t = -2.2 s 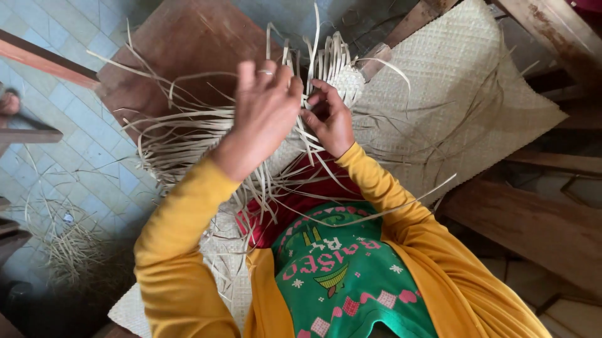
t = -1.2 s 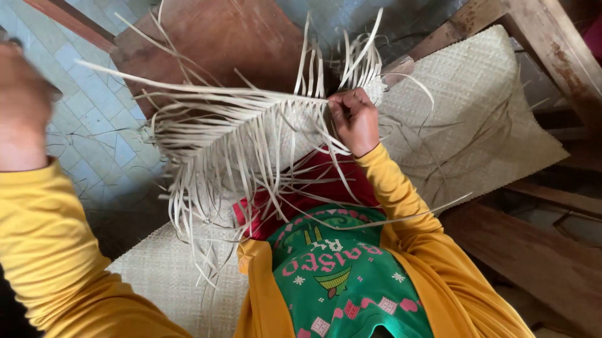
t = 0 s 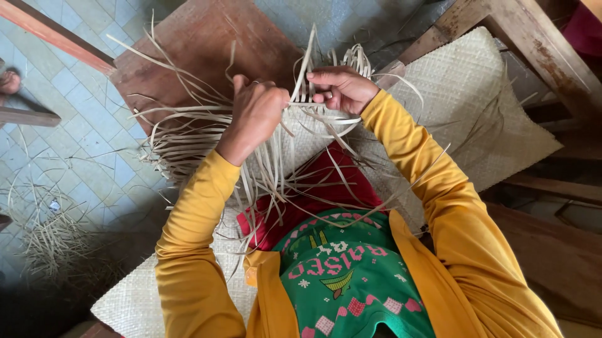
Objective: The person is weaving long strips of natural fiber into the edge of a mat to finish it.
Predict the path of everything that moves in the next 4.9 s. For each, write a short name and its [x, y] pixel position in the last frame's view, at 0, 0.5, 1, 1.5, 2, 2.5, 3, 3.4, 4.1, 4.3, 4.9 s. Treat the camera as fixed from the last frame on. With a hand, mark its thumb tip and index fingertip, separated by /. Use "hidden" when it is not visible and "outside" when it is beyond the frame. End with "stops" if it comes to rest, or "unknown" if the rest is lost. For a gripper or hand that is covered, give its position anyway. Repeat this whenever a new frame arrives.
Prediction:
left hand: [276, 104]/[274, 119] [280, 111]/[277, 118] [281, 110]/[279, 116] [263, 112]/[274, 119] [257, 108]/[266, 111] [271, 104]/[272, 113] [273, 103]/[270, 115] [272, 106]/[273, 112] [281, 107]/[281, 112] [286, 108]/[285, 113] [281, 107]/[279, 125]
right hand: [307, 80]/[306, 79] [346, 18]/[356, 10] [319, 97]/[322, 106] [349, 23]/[344, 34] [327, 90]/[320, 90] [288, 101]/[285, 93] [280, 97]/[283, 89] [282, 115]/[282, 116] [292, 120]/[289, 122] [290, 121]/[291, 119] [326, 72]/[320, 68]

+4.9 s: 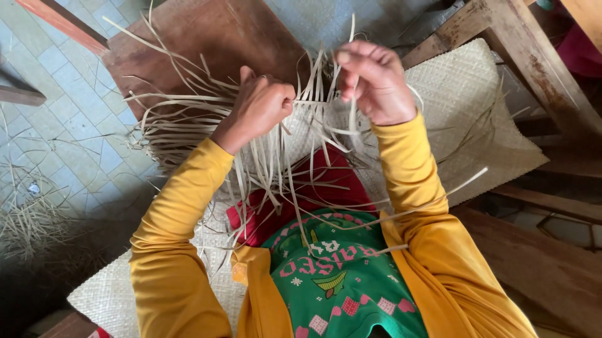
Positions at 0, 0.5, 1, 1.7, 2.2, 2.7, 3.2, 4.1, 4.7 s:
left hand: [284, 98]/[280, 117] [288, 98]/[284, 108] [297, 102]/[295, 107] [298, 99]/[290, 108] [293, 98]/[288, 105] [294, 99]/[287, 108] [299, 100]/[284, 107] [299, 95]/[291, 102] [306, 97]/[293, 106]
right hand: [335, 65]/[329, 60] [297, 91]/[300, 87] [296, 117]/[299, 114] [298, 119]/[301, 116] [321, 98]/[315, 94] [300, 114]/[299, 117] [319, 87]/[316, 92] [321, 109]/[322, 98] [304, 111]/[304, 115]

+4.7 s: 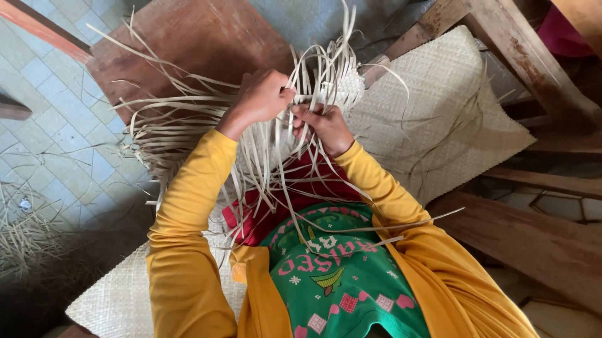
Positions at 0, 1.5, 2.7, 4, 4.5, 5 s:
left hand: [291, 93]/[279, 103] [296, 96]/[284, 104] [299, 98]/[284, 105] [308, 93]/[293, 96] [305, 88]/[289, 91] [307, 90]/[287, 95]
right hand: [291, 106]/[291, 111] [295, 110]/[295, 102] [335, 66]/[313, 78] [304, 110]/[302, 105] [314, 104]/[308, 109] [309, 109]/[310, 113]

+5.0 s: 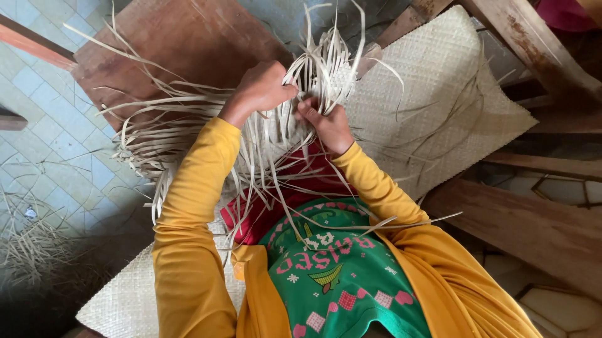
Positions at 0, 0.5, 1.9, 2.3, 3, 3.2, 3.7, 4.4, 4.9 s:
left hand: [296, 87]/[276, 93] [295, 95]/[282, 97] [298, 90]/[286, 91] [300, 92]/[290, 94] [300, 96]/[291, 98] [302, 98]/[293, 98] [299, 91]/[289, 97] [307, 88]/[289, 87] [297, 88]/[286, 87]
right hand: [299, 106]/[301, 110] [317, 62]/[322, 62] [313, 100]/[311, 99] [301, 107]/[301, 110] [316, 86]/[314, 81] [310, 89]/[311, 81] [304, 106]/[304, 105] [481, 96]/[370, 87] [572, 79]/[511, 33]

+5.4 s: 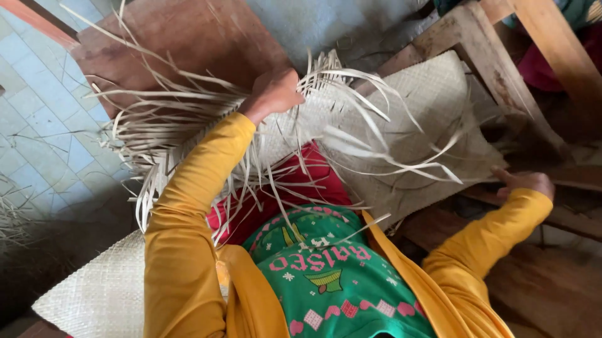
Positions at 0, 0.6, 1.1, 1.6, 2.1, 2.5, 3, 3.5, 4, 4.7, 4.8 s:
partly woven fiber mat with loose fringe: [266, 133] [264, 139] [252, 130] [242, 132] [260, 122] [264, 122] [262, 125] [265, 127] [259, 128] [265, 132] [265, 132]
single long fiber strip: hidden hidden hidden hidden hidden hidden [434, 157] [463, 182] [406, 115] [289, 149] [446, 101]
left hand: [299, 101]/[289, 100] [311, 84]/[297, 90] outside [325, 165]/[326, 141] [315, 164]/[313, 150] [318, 166]/[306, 167] [316, 165]/[317, 158] [315, 170]/[317, 163] [323, 173]/[327, 158] [177, 143]/[184, 129] [154, 149]/[157, 133]
right hand: [509, 149]/[499, 184] [284, 146]/[282, 138] [280, 157]/[279, 145] [317, 149]/[312, 148] [400, 185]/[402, 175] [448, 172]/[447, 174] [416, 173]/[417, 171] [469, 179]/[467, 176] [389, 142]/[390, 135] [384, 158]/[382, 154] [452, 148]/[453, 147]

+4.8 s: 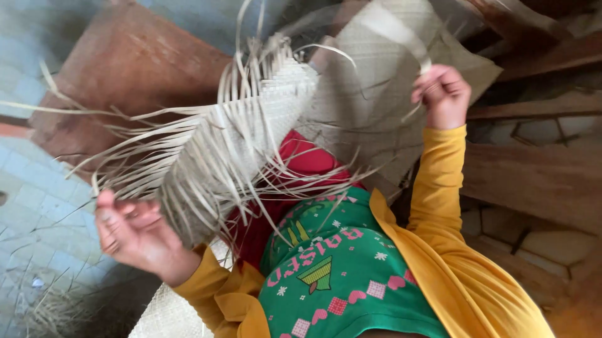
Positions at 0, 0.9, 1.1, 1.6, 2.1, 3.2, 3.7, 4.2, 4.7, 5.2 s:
partly woven fiber mat with loose fringe: [230, 136] [230, 136] [230, 136] [224, 139] [228, 139] [223, 147] [204, 155] [231, 154] [196, 154] [225, 155]
single long fiber strip: [395, 30] [371, 85] [309, 68] [242, 27] [237, 18] outside outside outside hidden hidden
left hand: [108, 210]/[107, 193] [286, 337]/[325, 315] outside/[337, 337] [164, 90]/[180, 88] [226, 82]/[248, 79] [196, 32]/[200, 27] [70, 31]/[71, 29] [249, 97]/[253, 97] outside/[8, 101] [219, 77]/[222, 78]
right hand: [421, 79]/[422, 78] [386, 80]/[386, 73] [313, 70]/[308, 65] [272, 68]/[269, 63] [264, 71]/[259, 66] [260, 85]/[263, 88] [266, 89]/[266, 85] [269, 73]/[270, 75] [271, 74]/[264, 71] [264, 87]/[261, 79]

